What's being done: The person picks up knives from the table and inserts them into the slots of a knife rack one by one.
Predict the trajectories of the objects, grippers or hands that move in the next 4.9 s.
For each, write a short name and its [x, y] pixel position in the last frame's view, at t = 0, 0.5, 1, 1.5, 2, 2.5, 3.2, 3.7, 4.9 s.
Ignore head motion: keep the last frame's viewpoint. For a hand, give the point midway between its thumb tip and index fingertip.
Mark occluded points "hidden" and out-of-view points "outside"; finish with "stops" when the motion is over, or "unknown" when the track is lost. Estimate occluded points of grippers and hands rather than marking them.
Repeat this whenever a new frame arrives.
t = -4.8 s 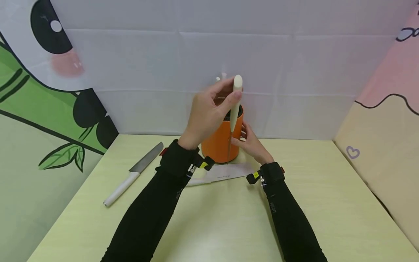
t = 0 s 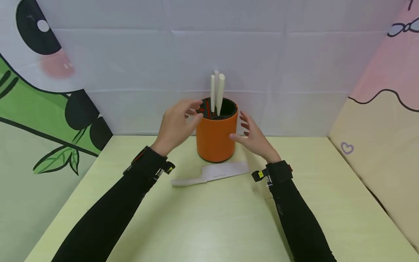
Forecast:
white cleaver: [210, 175] [210, 175] [210, 175] [210, 175] [210, 175] [210, 176] [210, 164] [226, 148] [222, 144]
left hand: [195, 109] [180, 141] [174, 158] [169, 164] [164, 162] [162, 161] [158, 157] [159, 158] [194, 124]
right hand: [229, 123] [233, 140] [230, 156] [208, 170] [186, 179] [185, 182] [192, 163] [211, 138] [216, 129]

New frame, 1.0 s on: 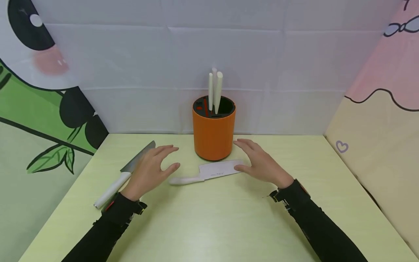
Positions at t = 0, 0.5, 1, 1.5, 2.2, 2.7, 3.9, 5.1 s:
white cleaver: [208, 173] [208, 173] [208, 173] [208, 174] [208, 163] [224, 147] [220, 143] [222, 142]
left hand: [172, 157] [166, 163] [161, 160] [160, 160] [155, 156] [157, 157] [192, 122] [222, 107]
right hand: [228, 155] [206, 168] [184, 178] [182, 181] [190, 162] [209, 137] [215, 128] [215, 126]

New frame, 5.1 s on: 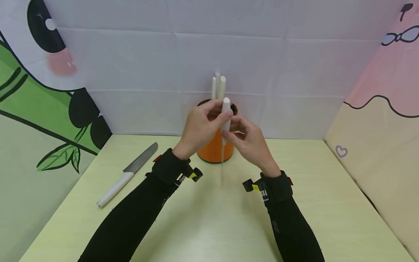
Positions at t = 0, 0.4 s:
right hand: [217, 128] [231, 119]

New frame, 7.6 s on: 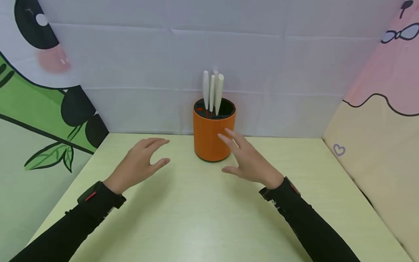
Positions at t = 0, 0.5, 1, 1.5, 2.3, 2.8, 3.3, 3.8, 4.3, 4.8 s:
steel-bladed knife with white handle: hidden [129, 172] [129, 172] [127, 172] [128, 174] [145, 180] [181, 184] [218, 182] [234, 179] [234, 178]
left hand: [162, 151] [164, 165] [142, 169] [116, 184] [110, 190] [125, 197] [159, 197] [196, 190] [211, 183] [212, 182]
right hand: [215, 152] [221, 159] [206, 168] [188, 178] [193, 177] [212, 167] [228, 162] [237, 159] stops

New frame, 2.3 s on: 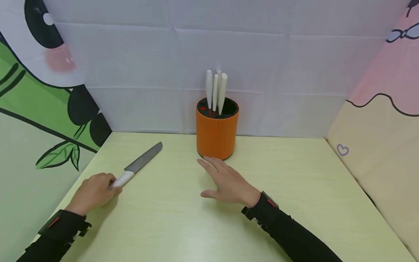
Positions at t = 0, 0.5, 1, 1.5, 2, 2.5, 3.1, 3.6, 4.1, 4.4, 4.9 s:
steel-bladed knife with white handle: [130, 172] [147, 179] [182, 183] [219, 182] [235, 179] stops
left hand: [112, 188] [127, 196] [160, 196] [196, 189] [212, 183] [213, 182] [212, 181] [202, 157] [195, 148] [192, 147] [191, 144]
right hand: [194, 177] [212, 167] [229, 162] [237, 159] [239, 159] [239, 159] [238, 159] [220, 169] [208, 181] stops

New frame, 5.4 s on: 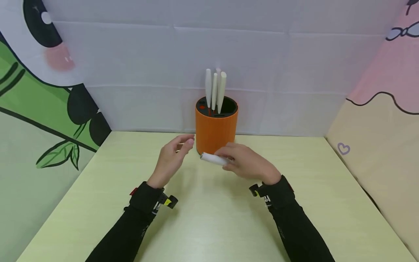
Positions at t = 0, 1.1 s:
steel-bladed knife with white handle: [234, 164] [230, 155]
left hand: [188, 138] [198, 131]
right hand: [212, 164] [222, 134]

